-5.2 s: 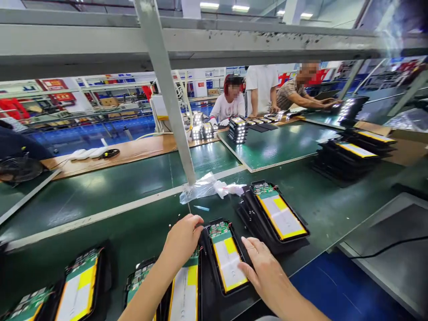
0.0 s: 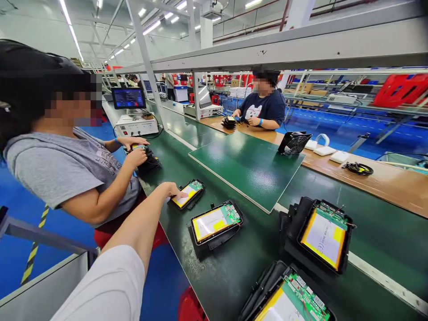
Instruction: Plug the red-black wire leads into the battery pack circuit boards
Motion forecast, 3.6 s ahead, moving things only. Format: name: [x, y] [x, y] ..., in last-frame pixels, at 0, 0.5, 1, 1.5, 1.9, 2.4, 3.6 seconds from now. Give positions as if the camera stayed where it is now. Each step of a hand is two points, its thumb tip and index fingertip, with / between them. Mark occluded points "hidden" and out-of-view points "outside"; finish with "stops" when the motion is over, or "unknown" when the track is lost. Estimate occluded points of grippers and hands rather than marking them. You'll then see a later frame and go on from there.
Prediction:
yellow battery pack with green circuit board in black case: [187, 193] [230, 235] outside hidden outside hidden outside

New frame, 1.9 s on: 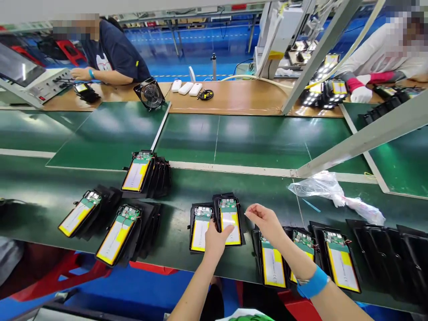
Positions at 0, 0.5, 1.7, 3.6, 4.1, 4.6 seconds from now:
small red-black wire lead: [250, 210] [235, 208] [228, 207] hidden hidden hidden
right hand: [245, 212]/[247, 216] [234, 209]/[234, 212] [229, 207]/[231, 209] unknown

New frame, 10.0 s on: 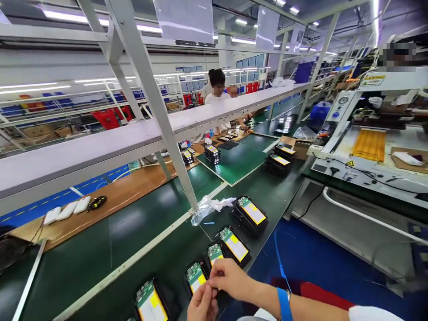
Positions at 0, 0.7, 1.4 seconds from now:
small red-black wire lead: [209, 282] [247, 267] [248, 196]
left hand: [213, 287]/[212, 284] [220, 270]/[231, 271] [296, 249]/[293, 248]
right hand: [211, 286]/[212, 285] [244, 250]/[247, 254] [248, 196]/[249, 200]

